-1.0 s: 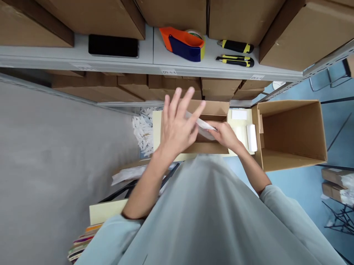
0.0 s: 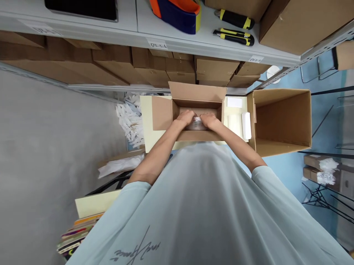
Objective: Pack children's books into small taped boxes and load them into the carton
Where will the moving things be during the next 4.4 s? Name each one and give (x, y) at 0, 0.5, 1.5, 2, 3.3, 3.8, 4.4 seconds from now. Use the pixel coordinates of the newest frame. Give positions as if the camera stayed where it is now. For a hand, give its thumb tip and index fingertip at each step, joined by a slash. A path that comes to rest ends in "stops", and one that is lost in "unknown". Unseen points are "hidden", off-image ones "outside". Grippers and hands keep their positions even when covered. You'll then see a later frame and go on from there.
small plastic-wrapped book: (196, 123) (184, 113) (184, 113) (184, 113) hidden hidden hidden
small cardboard box with white label: (196, 114) (196, 115) (183, 114) (182, 111) (196, 115) (190, 114) (190, 114)
orange and blue tape dispenser: (177, 13) (177, 13) (177, 13) (177, 13) (177, 13) (177, 13) outside
left hand: (201, 122)/(198, 118) (160, 119)/(152, 114) (166, 126)/(154, 112) (172, 116)/(152, 86) (174, 118)/(174, 114) (175, 78)/(180, 74) (167, 53)/(172, 44)
right hand: (203, 122)/(202, 120) (222, 123)/(226, 113) (208, 123)/(210, 122) (202, 107)/(213, 88) (218, 116)/(217, 114) (206, 80)/(207, 74) (181, 21)/(180, 9)

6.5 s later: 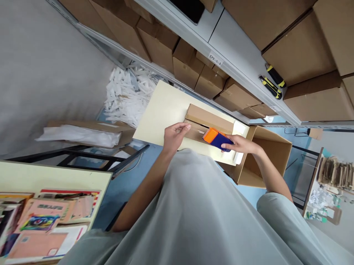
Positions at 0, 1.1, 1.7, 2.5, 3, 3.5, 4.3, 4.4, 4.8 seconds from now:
orange and blue tape dispenser: (218, 139) (216, 127) (215, 127) (239, 140) (249, 145) (242, 143) (252, 119) (252, 103) (243, 44)
left hand: (191, 125)/(189, 126) (180, 117)/(179, 118) (183, 119)/(182, 119) (187, 121)/(185, 120) (187, 121)/(186, 120) (189, 120)/(187, 122) (234, 122)/(238, 117) (246, 114)/(249, 108) (240, 65)/(246, 67)
right hand: (220, 148)/(221, 148) (219, 134)/(223, 137) (216, 133)/(221, 138) unknown

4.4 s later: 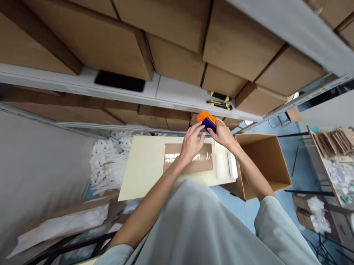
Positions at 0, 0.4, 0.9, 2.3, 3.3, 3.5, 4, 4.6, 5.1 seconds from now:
small cardboard box with white label: (188, 158) (188, 158) (188, 158) (175, 143) (164, 158) stops
orange and blue tape dispenser: (208, 121) (178, 88) (183, 90) (183, 90) (183, 90) (182, 89) (178, 96) (208, 164) (206, 185)
left hand: (204, 133)/(206, 127) (180, 103)/(185, 102) (157, 157)/(157, 150) (147, 158)/(145, 153) (140, 125)/(147, 121) (156, 109)/(163, 106) (152, 143)/(159, 138) (209, 180)/(206, 177) (202, 201)/(191, 191)
right hand: (210, 128)/(214, 125) (185, 99)/(185, 94) (208, 137)/(208, 128) (200, 154)/(202, 155) (196, 123)/(199, 113) (183, 101)/(188, 91) (178, 107)/(182, 103) (211, 179)/(204, 171) (211, 200)/(203, 190)

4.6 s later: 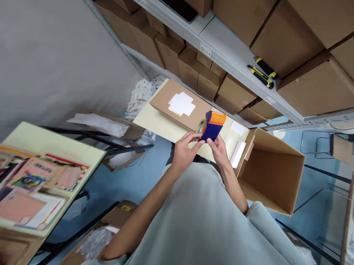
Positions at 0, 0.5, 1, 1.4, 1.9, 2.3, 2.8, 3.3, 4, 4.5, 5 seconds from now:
orange and blue tape dispenser: (212, 126) (199, 145) (196, 152) (210, 159) (217, 144) (216, 145) (215, 146) (214, 145) (220, 142) (208, 131) (197, 140)
left hand: (204, 140)/(203, 137) (185, 144)/(180, 131) (186, 143)/(186, 144) (172, 149)/(173, 150) (180, 129)/(179, 129) (182, 126)/(181, 126) (172, 122)/(173, 121) (191, 116)/(182, 112) (179, 121)/(172, 110) (171, 122)/(170, 109) (209, 105)/(203, 98)
right hand: (207, 138)/(204, 131) (196, 158)/(194, 147) (196, 162)/(198, 155) (210, 168)/(218, 167) (213, 150)/(218, 147) (211, 150)/(217, 150) (211, 150)/(215, 150) (211, 150)/(214, 148) (217, 147)/(220, 145) (211, 136)/(210, 134) (201, 147)/(198, 142)

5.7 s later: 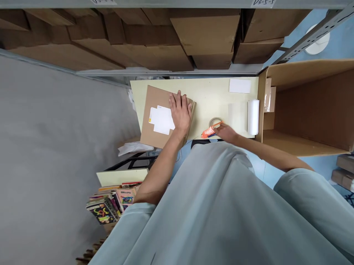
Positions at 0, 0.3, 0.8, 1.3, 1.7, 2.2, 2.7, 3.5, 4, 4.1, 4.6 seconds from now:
small cardboard box with white label: (166, 118) (163, 121) (158, 122) (158, 121) (157, 118) (161, 117) (161, 118) (152, 122) (152, 122) (152, 122) (158, 118)
orange and blue tape dispenser: (212, 129) (222, 113) (216, 110) (218, 109) (206, 126) (226, 110) (211, 104) outside outside outside hidden
left hand: (192, 102)/(188, 96) (194, 111)/(192, 105) (192, 131)/(192, 127) (183, 98)/(171, 92) (188, 117)/(186, 108) (191, 127)/(194, 119) (191, 127)/(195, 118) (138, 29)/outside (154, 73)/(148, 46) (162, 91)/(158, 72) (186, 127)/(186, 119)
right hand: (218, 132)/(213, 129) (230, 116)/(225, 115) (220, 115)/(217, 112) (223, 114)/(221, 112) (212, 130)/(207, 125) (231, 114)/(226, 112) (209, 114)/(208, 109) outside outside outside (201, 124)/(199, 118)

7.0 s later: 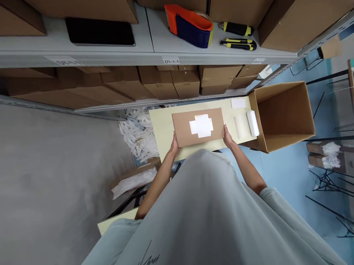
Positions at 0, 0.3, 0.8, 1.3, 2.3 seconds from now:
left hand: (174, 129)/(185, 129) (176, 129)/(187, 128) (174, 114)/(173, 113) (231, 97)/(229, 103) (237, 101)/(232, 103)

